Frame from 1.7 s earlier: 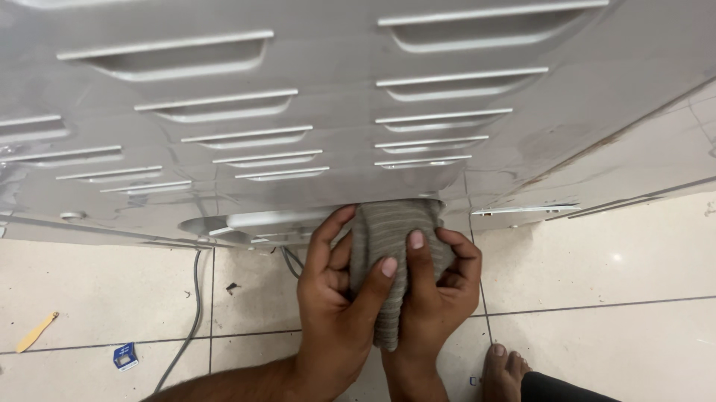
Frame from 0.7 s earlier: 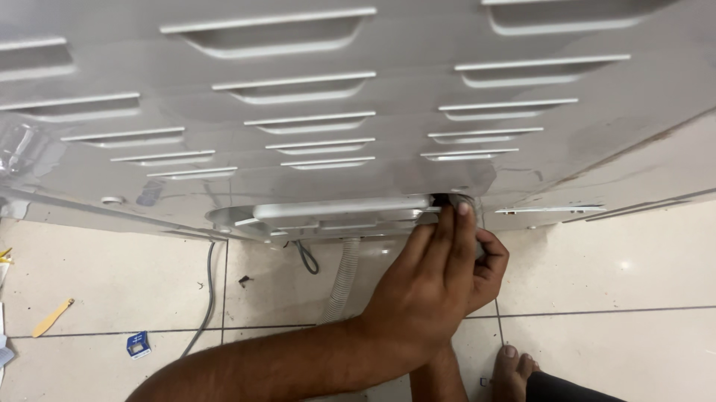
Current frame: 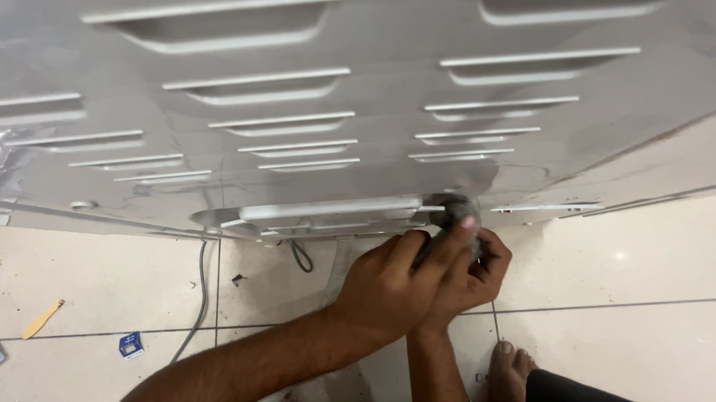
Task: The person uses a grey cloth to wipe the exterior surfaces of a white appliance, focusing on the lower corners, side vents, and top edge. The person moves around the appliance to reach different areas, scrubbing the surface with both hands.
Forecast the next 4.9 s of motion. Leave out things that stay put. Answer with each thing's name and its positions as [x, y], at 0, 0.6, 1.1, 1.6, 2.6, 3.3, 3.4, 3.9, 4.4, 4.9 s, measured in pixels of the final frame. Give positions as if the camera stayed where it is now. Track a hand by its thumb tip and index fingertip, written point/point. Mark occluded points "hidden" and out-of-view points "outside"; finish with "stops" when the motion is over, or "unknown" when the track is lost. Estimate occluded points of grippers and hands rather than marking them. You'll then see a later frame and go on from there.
grey striped cloth: [459, 229] [454, 225] [441, 222] [447, 223] [435, 231] [396, 248] [373, 245] [368, 274] [398, 264] [402, 259]
left hand: [451, 258]/[464, 214] [432, 258]/[443, 216] [430, 257]/[432, 211] [430, 260]/[437, 218] [437, 251]/[443, 246] [380, 262]/[386, 230] [363, 265]/[369, 234] [359, 257]/[361, 250] [390, 237]/[390, 232] [388, 224]/[388, 235]
right hand: [468, 235]/[470, 229] [467, 235]/[464, 223] [449, 238]/[446, 220] [448, 233]/[453, 220] [405, 244]/[421, 236] [385, 246]/[391, 227] [379, 250]/[383, 233] [384, 247]/[389, 236] [421, 240]/[427, 225] [427, 225]/[428, 220]

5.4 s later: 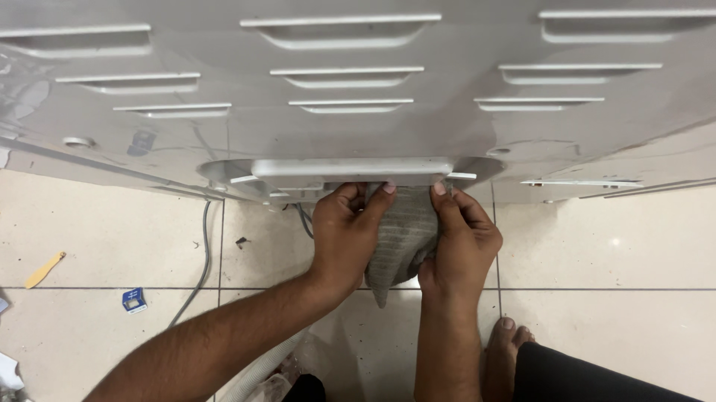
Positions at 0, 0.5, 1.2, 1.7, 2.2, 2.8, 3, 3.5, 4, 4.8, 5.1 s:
grey striped cloth: [402, 232] [406, 234] [392, 231] [386, 233] [379, 235] [380, 237] [369, 236] [369, 237] [374, 240] [382, 231] [389, 240]
left hand: [390, 188]/[392, 208] [385, 188]/[395, 198] [371, 188]/[380, 198] [361, 189]/[370, 199] [358, 185]/[366, 189] [354, 198]/[363, 204] [347, 188]/[357, 189] [346, 190]/[356, 189] [349, 191]/[356, 188] [370, 196]/[374, 197] [382, 203]/[381, 207]
right hand: [443, 190]/[440, 189] [451, 185]/[450, 180] [436, 178]/[437, 174] [431, 188]/[437, 182] [428, 189]/[433, 182] [422, 190]/[432, 204] [416, 192]/[426, 211] [416, 192]/[426, 216] [416, 196]/[424, 217] [415, 197]/[428, 191] [416, 195]/[419, 191]

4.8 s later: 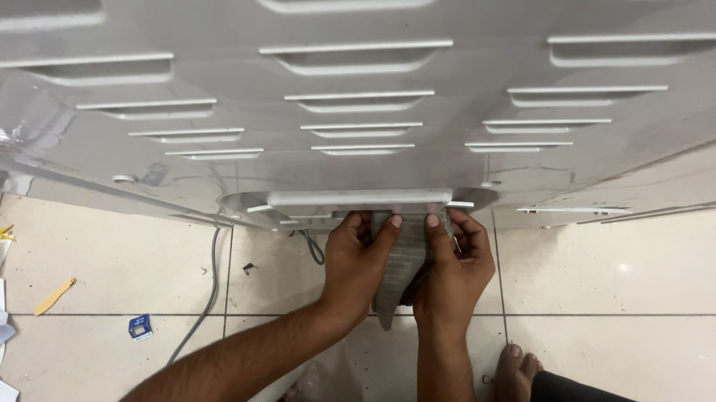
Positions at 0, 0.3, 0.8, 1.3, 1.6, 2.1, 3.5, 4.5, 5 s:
grey striped cloth: [405, 252] [411, 261] [410, 257] [402, 257] [398, 257] [340, 256] [319, 240] [330, 243] [396, 247]
left hand: [395, 220]/[397, 220] [405, 227]/[403, 230] [399, 217]/[396, 237] [386, 218]/[390, 230] [377, 215]/[388, 219] [314, 226]/[326, 231] [277, 188]/[300, 194] [305, 224]/[313, 188] [381, 228]/[389, 197]
right hand: [436, 220]/[448, 215] [436, 219]/[439, 215] [444, 219]/[436, 216] [434, 213]/[434, 208] [438, 218]/[433, 209] [365, 232]/[370, 220] [378, 199]/[376, 189] [372, 206]/[376, 190] [447, 207]/[449, 192]

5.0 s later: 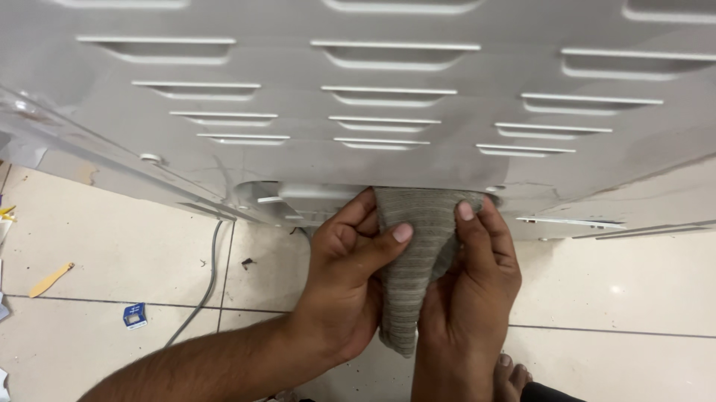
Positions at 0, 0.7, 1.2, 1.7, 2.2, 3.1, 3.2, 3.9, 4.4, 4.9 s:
grey striped cloth: [417, 248] [492, 215] [520, 195] [519, 190] [556, 180] [525, 174] [543, 166] [518, 178] [520, 151] [521, 137]
left hand: [406, 227]/[413, 197] [464, 225]/[432, 180] [513, 206]/[521, 149] [481, 202]/[498, 165] [531, 167]/[576, 121] [496, 195]/[521, 141] [503, 197]/[524, 147] [462, 166]/[497, 128] [503, 140]/[518, 87] [524, 134]/[560, 69]
right hand: [471, 211]/[473, 196] [538, 211]/[590, 193] [546, 168]/[565, 168] [529, 162]/[547, 167] [565, 153]/[578, 160] [563, 131]/[579, 131] [574, 128]/[589, 130] [534, 144]/[554, 134] [547, 115]/[579, 91] [583, 103]/[606, 95]

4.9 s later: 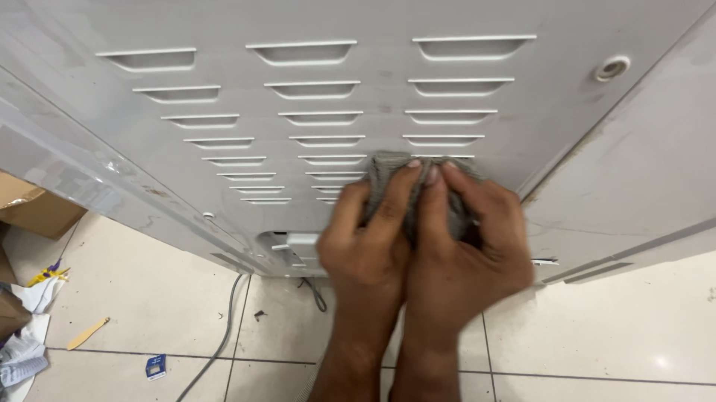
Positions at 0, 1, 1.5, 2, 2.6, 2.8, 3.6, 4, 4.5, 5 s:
grey striped cloth: [417, 195] [438, 168] [429, 156] [448, 137] [410, 123] [420, 125] [397, 100] [360, 113] [286, 89] [291, 110]
left hand: [422, 193]/[425, 159] [426, 171]/[427, 134] [428, 158]/[428, 121] [446, 164]/[439, 119] [417, 132]/[406, 84] [427, 144]/[416, 100] [404, 121]/[397, 59] [350, 130]/[333, 86] [303, 111]/[273, 60] [303, 132]/[272, 80]
right hand: [453, 175]/[461, 172] [470, 141]/[485, 134] [462, 150]/[473, 148] [470, 133]/[480, 123] [431, 119]/[440, 93] [450, 131]/[460, 114] [433, 104]/[440, 72] [385, 125]/[385, 105] [301, 79]/[292, 47] [311, 118]/[306, 85]

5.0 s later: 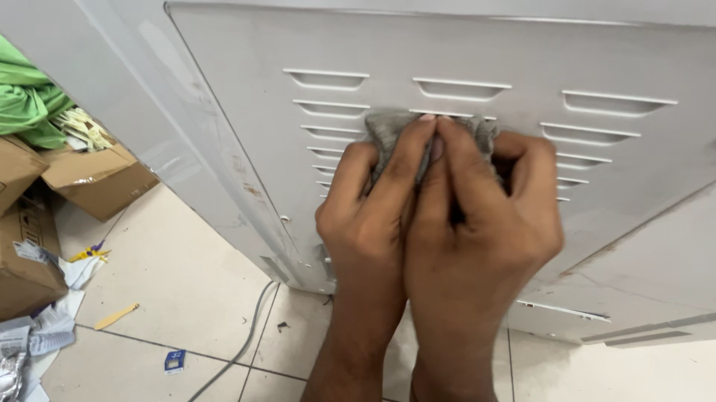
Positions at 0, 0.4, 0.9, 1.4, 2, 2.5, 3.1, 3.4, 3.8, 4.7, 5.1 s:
grey striped cloth: [430, 147] [428, 152] [457, 192] [435, 181] [435, 185] [452, 209] [420, 203] [470, 213] [424, 214] [450, 224] [434, 216]
left hand: [431, 167]/[424, 121] [440, 165]/[435, 112] [439, 192]/[445, 164] [437, 201]/[429, 157] [439, 197]/[425, 155] [457, 214]/[448, 177] [416, 212]/[417, 182] [444, 203]/[457, 175] [395, 201]/[413, 172] [419, 222]/[438, 195] [408, 221]/[426, 183]
right hand: [445, 156]/[452, 129] [455, 161]/[457, 128] [469, 182]/[482, 174] [447, 203]/[452, 160] [448, 207]/[450, 167] [461, 219]/[468, 190] [429, 209]/[438, 178] [469, 201]/[491, 187] [439, 194]/[451, 181] [460, 208]/[470, 196] [444, 211]/[449, 187]

